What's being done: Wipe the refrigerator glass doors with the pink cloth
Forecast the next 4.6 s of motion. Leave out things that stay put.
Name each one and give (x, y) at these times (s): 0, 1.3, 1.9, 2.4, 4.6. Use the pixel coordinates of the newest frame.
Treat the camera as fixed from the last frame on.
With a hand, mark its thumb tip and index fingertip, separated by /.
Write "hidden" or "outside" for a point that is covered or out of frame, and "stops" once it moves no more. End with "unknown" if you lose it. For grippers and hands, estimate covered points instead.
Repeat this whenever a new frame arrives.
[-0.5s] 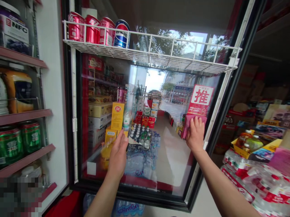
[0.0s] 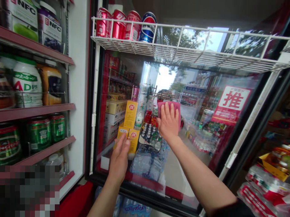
pink cloth: (169, 113) (155, 116) (110, 110) (108, 131) hidden
left hand: (128, 140)/(126, 133) (122, 136)/(115, 121) (109, 147)/(99, 133) (98, 153)/(88, 143) (92, 156)/(86, 148)
right hand: (158, 118)/(161, 105) (146, 123)/(145, 111) (103, 118)/(96, 107) (101, 140)/(96, 130) (103, 184)/(97, 184)

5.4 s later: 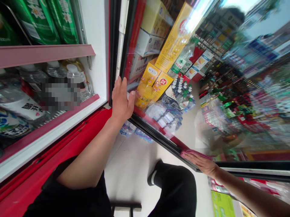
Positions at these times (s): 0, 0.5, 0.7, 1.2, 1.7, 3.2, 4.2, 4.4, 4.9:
pink cloth: (198, 156) (152, 114) (145, 74) (165, 133) (143, 49) (177, 126) (235, 160) (218, 157) (151, 104)
left hand: (135, 93)/(127, 78) (136, 93)/(126, 77) (132, 90)/(126, 74) (118, 85)/(108, 70) (113, 83)/(103, 72) (156, 105)/(143, 82) (171, 119)/(161, 94) (161, 112)/(154, 90) (125, 93)/(112, 72)
right hand: (194, 160)/(181, 159) (148, 120)/(139, 114) (139, 90)/(131, 81) (162, 141)/(153, 136) (132, 69)/(122, 44) (176, 136)/(166, 127) (218, 153)/(242, 161) (203, 148)/(227, 157) (140, 110)/(141, 98)

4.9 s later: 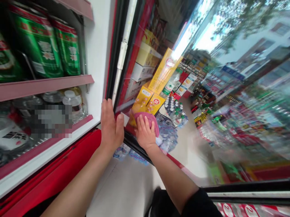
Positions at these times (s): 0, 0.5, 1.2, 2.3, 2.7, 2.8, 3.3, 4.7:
pink cloth: (146, 124) (129, 97) (176, 82) (153, 99) (142, 97) (149, 83) (242, 72) (242, 131)
left hand: (122, 117)/(110, 99) (113, 111)/(100, 97) (124, 115)/(113, 99) (138, 123)/(131, 106) (130, 114)/(119, 95) (131, 114)/(119, 92) (184, 123)/(188, 96) (219, 132)/(232, 109)
right hand: (136, 130)/(136, 118) (125, 110)/(115, 100) (157, 95)/(160, 73) (147, 112)/(138, 102) (136, 107)/(127, 98) (141, 95)/(131, 81) (214, 84)/(233, 52) (219, 128)/(238, 118)

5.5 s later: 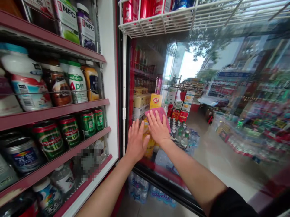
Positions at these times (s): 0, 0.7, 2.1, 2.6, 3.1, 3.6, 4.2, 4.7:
pink cloth: (158, 121) (136, 120) (216, 147) (269, 153) outside (281, 114) (237, 102) (200, 98)
left hand: (147, 135)/(144, 121) (136, 133)/(130, 122) (210, 158)/(205, 138) (251, 169)/(254, 146) outside unknown
right hand: (148, 125)/(147, 113) (130, 126)/(124, 118) (203, 155)/(201, 143) (243, 156)/(252, 143) (280, 131)/outside unknown

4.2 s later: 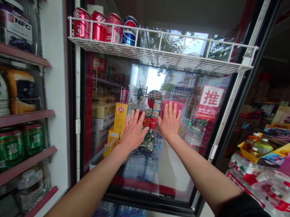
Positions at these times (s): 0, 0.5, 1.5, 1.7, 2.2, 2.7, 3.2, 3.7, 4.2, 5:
pink cloth: (172, 111) (151, 109) (121, 106) (115, 106) (103, 106) (95, 108) (92, 122) (95, 129) (115, 133) (157, 137)
left hand: (147, 127)/(144, 113) (133, 126)/(129, 113) unknown
right hand: (159, 117)/(165, 104) (139, 114)/(143, 101) (111, 113)/(110, 98) (105, 113)/(104, 98) (91, 113)/(89, 99) (85, 117)/(79, 104) (81, 130)/(77, 118) (88, 136)/(72, 129) (108, 143)/(100, 132) (149, 146)/(147, 134)

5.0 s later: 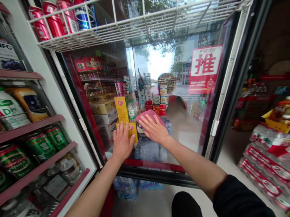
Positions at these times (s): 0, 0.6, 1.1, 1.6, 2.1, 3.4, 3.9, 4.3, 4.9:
pink cloth: (151, 122) (183, 117) (205, 98) (180, 96) (142, 104) (180, 93) (139, 93) (111, 100) (95, 121)
left hand: (133, 134)/(127, 123) (150, 132)/(145, 118) unknown
right hand: (145, 131)/(139, 121) (173, 127)/(173, 115) (187, 108)/(198, 94) (166, 105)/(175, 90) (133, 115)/(133, 100) (166, 101)/(179, 86) (129, 104)/(131, 88) (103, 111)/(99, 96) (89, 131)/(82, 120)

